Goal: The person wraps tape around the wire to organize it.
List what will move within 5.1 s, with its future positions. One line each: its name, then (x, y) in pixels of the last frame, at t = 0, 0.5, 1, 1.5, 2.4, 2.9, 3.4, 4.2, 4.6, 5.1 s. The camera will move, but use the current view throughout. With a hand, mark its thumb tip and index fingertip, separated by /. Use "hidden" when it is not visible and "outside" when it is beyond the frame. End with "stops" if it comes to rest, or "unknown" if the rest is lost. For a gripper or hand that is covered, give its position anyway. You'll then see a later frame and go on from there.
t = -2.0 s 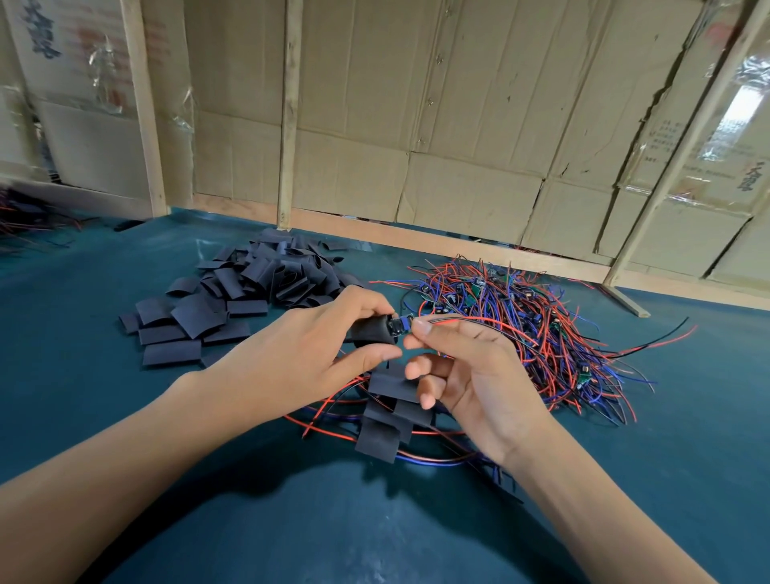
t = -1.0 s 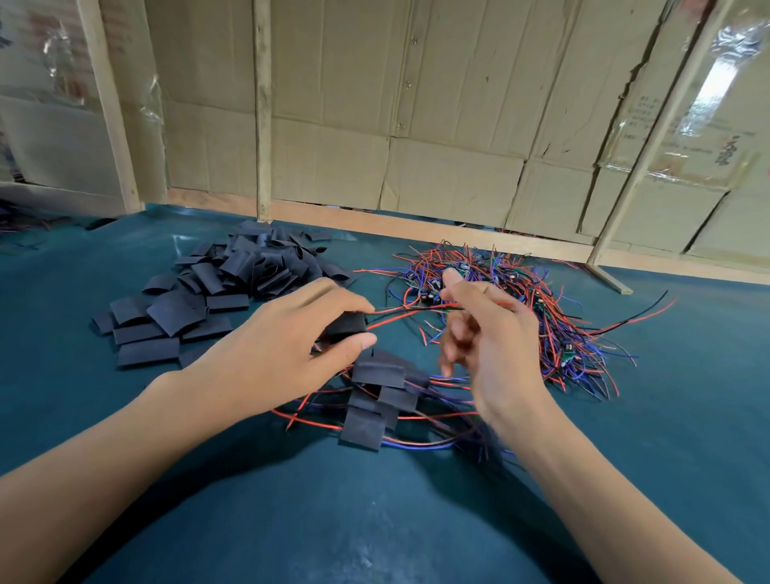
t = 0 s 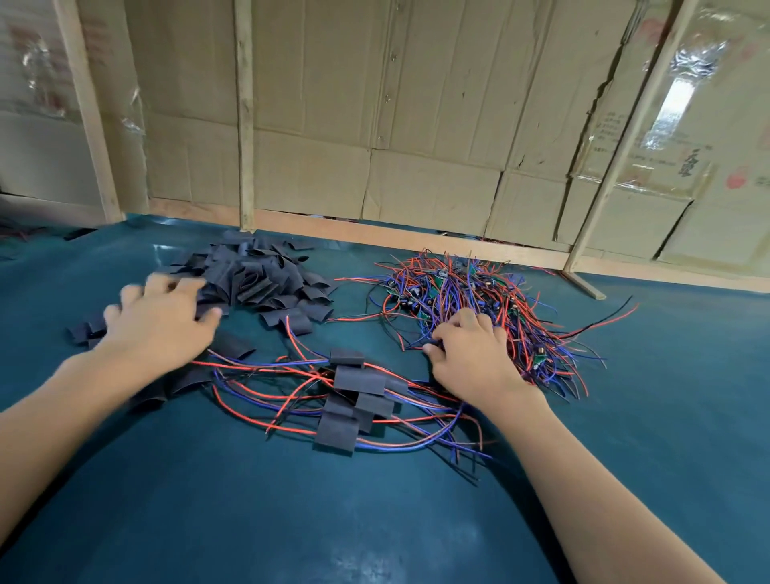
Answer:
black heat-shrink sleeve: hidden hidden hidden (218, 280) (332, 315) hidden hidden (309, 334) (319, 320) (322, 336)
small circuit board with wires: hidden hidden hidden (444, 340) (475, 259) (402, 279) (388, 285) (449, 287) (474, 286) (490, 297)
left hand: (218, 310)/(200, 288) (213, 313)/(191, 302) (212, 309)/(195, 313) (225, 287)/(216, 261) (340, 339)/(346, 282) (357, 298)/(371, 344) (366, 311)/(344, 369) (342, 338)/(352, 340) (345, 341)/(348, 253) (352, 353)/(354, 266)
right hand: (428, 346)/(437, 339) (423, 317)/(469, 349) (425, 324)/(427, 313) (427, 336)/(441, 342) (484, 253)/(479, 245) (413, 276)/(406, 272) (368, 312)/(350, 332) (376, 296)/(364, 308) (396, 284)/(387, 294) (398, 288)/(389, 301)

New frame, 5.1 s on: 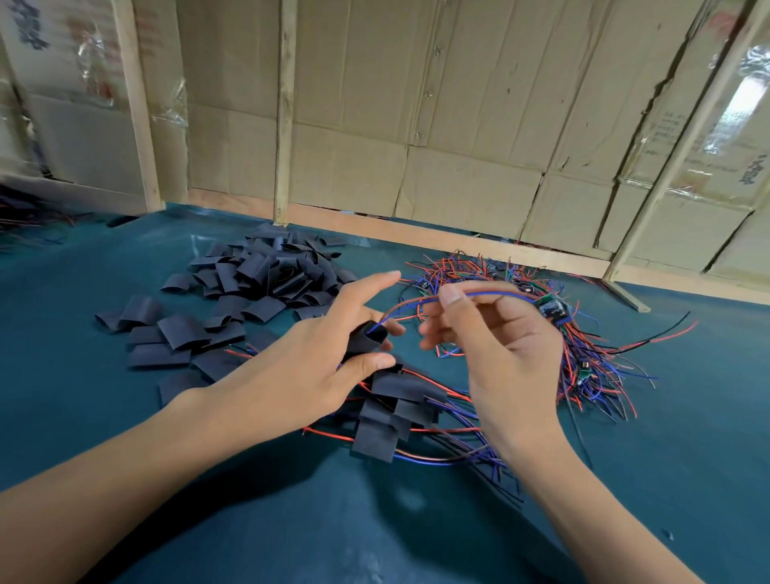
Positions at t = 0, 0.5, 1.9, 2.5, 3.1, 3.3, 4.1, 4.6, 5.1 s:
black heat-shrink sleeve: (366, 340) (374, 337) (412, 312) (448, 300) (451, 299) (442, 304) (433, 309) (418, 327) (415, 335)
small circuit board with wires: (552, 309) (486, 321) (532, 338) (496, 311) (481, 304) (463, 307) (443, 312) (432, 331) (419, 337)
left hand: (395, 359)/(404, 268) (391, 358)/(412, 261) (395, 326)/(394, 332) (358, 301)/(360, 304) (338, 300)/(350, 295) (331, 296)/(341, 292) (326, 285)/(330, 291) (388, 340)/(402, 321) (371, 326)/(385, 323)
right hand: (449, 294)/(439, 307) (396, 325)/(388, 328) (392, 350)/(396, 333) (435, 316)/(433, 270) (430, 323)/(436, 275) (422, 329)/(429, 278) (426, 322)/(434, 289) (411, 339)/(425, 298) (424, 337)/(426, 303)

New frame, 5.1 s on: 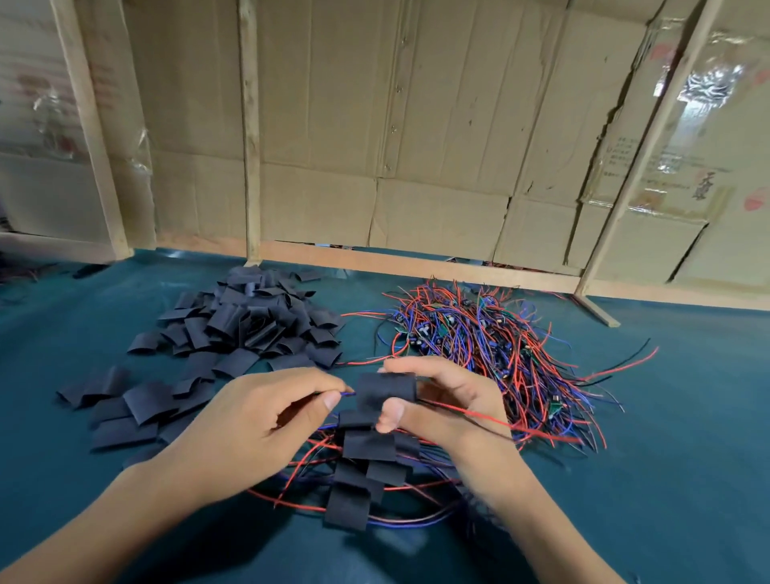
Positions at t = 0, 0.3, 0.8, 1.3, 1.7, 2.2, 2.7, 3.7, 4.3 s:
black heat-shrink sleeve: (385, 390) (366, 428) (324, 434) stops
small circuit board with wires: (389, 391) (368, 427) (335, 428) (335, 428) (335, 428) (335, 428) (335, 428) hidden hidden
black heat-shrink sleeve: hidden hidden (241, 374) (230, 364) (230, 366) (227, 367) (228, 342) (273, 398) (247, 380)
small circuit board with wires: hidden hidden hidden (412, 336) (414, 314) (415, 283) (471, 270) (354, 383) (378, 380)
left hand: (335, 398)/(351, 390) (324, 426)/(327, 432) (255, 378)/(262, 356) (241, 370)/(233, 352) (236, 372)/(231, 348) (242, 365)/(227, 339) (250, 351)/(238, 309) (332, 385)/(361, 372) (303, 360)/(313, 371)
right hand: (388, 406)/(389, 368) (526, 327)/(490, 358) (439, 329)/(432, 337) (417, 343)/(413, 332) (414, 345)/(398, 334) (408, 282)/(413, 288) (475, 273)/(444, 278) (348, 399)/(330, 428) (381, 388)/(372, 359)

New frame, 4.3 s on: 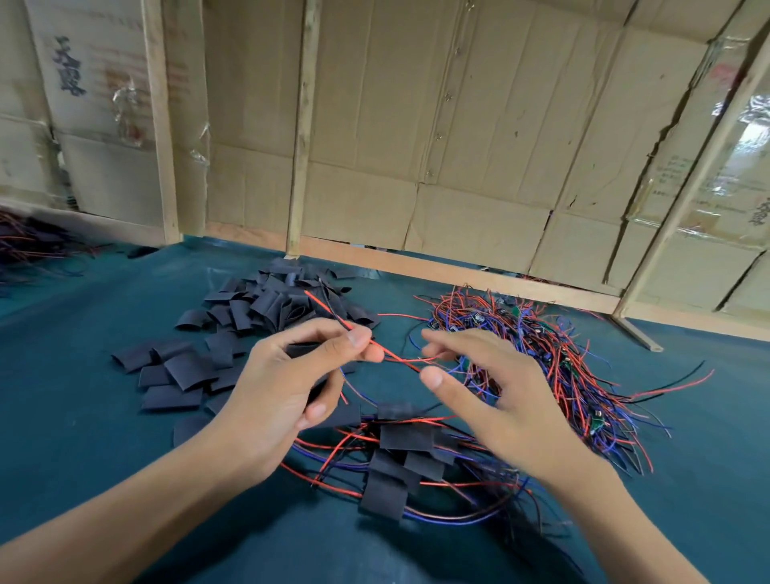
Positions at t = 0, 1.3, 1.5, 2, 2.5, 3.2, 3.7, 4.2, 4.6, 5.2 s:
black heat-shrink sleeve: (303, 350) (349, 401) (355, 400) (348, 399) (350, 397) (369, 410) (386, 386) (386, 395) (385, 391) (391, 390)
small circuit board with wires: (427, 367) (407, 412) (413, 411) (404, 409) (375, 407) (402, 412) (432, 403) (413, 418) (417, 418) (434, 406)
left hand: (356, 338)/(363, 352) (388, 413)/(395, 343) (380, 414)/(392, 339) (370, 411)/(388, 339) (367, 409)/(378, 347) (362, 426)/(416, 344) (380, 367)/(385, 359) (380, 389)/(382, 367) (374, 384)/(376, 364) (384, 379)/(372, 369)
right hand: (430, 375)/(419, 347) (379, 407)/(380, 427) (384, 412)/(399, 436) (394, 406)/(399, 420) (392, 405)/(396, 399) (360, 432)/(358, 382) (391, 404)/(402, 360) (383, 440)/(387, 370) (409, 428)/(447, 446) (387, 443)/(405, 327)

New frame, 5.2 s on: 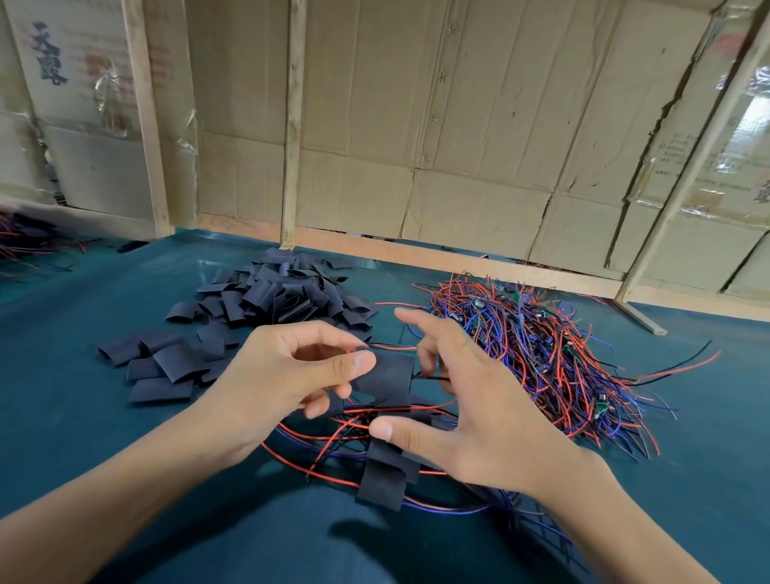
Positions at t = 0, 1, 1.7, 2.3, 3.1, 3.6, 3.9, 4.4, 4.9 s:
black heat-shrink sleeve: (385, 376) (394, 375) (401, 364) (405, 346) (398, 361) (391, 363) (385, 363) (383, 362) (361, 331)
small circuit board with wires: (431, 391) (445, 397) (428, 391) (431, 384) (421, 399) (416, 389) (414, 390) (411, 389) (386, 365)
left hand: (378, 364)/(366, 355) (362, 353)/(362, 368) (306, 296)/(328, 305) (297, 285)/(319, 292) (324, 313)/(353, 327) (325, 312)/(352, 330) (325, 314)/(347, 329) (362, 357)/(361, 348) (328, 322)/(343, 316)
right hand: (382, 431)/(399, 310) (387, 401)/(398, 354) (390, 382)/(405, 356) (400, 349)/(390, 373) (395, 356)/(376, 389) (380, 378)/(388, 377) (381, 383)/(397, 360) (377, 389)/(389, 362) (387, 389)/(389, 383)

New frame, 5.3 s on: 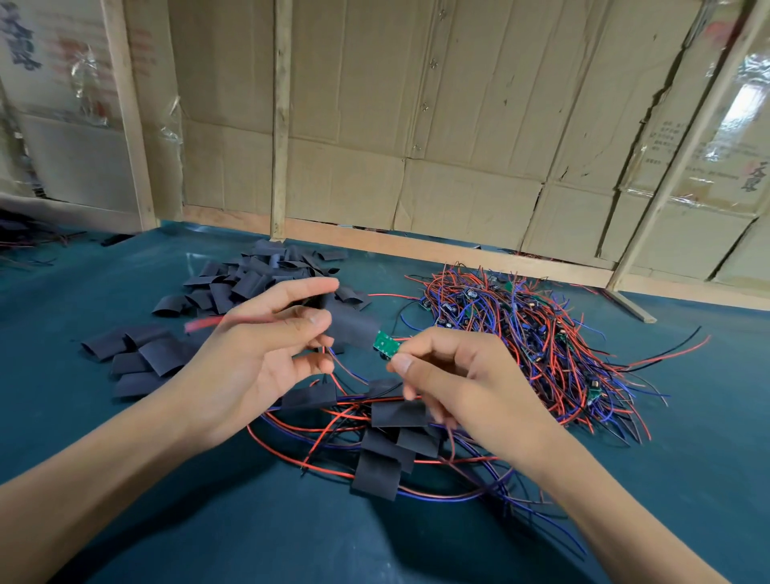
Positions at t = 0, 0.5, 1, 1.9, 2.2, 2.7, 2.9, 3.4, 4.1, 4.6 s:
black heat-shrink sleeve: (349, 324) (349, 327) (351, 329) (361, 339) (358, 335) (387, 368) (398, 381) (378, 458) stops
small circuit board with wires: (386, 346) (388, 344) (390, 341) (381, 346) (366, 337) (384, 365) (398, 381) (378, 459) stops
black heat-shrink sleeve: hidden hidden hidden hidden hidden hidden hidden hidden (211, 297) (268, 303)
left hand: (324, 324)/(347, 291) (336, 327)/(363, 314) (338, 322)/(353, 328) (345, 343)/(366, 318) (346, 342)/(359, 316) unknown
right hand: (397, 361)/(401, 381) (407, 351)/(402, 376) (408, 350)/(410, 371) (400, 352)/(399, 369) (406, 341)/(394, 348) (440, 360)/(430, 354) (447, 379)/(455, 377) (499, 338)/(495, 326) (518, 333)/(538, 362) (492, 318)/(504, 316)

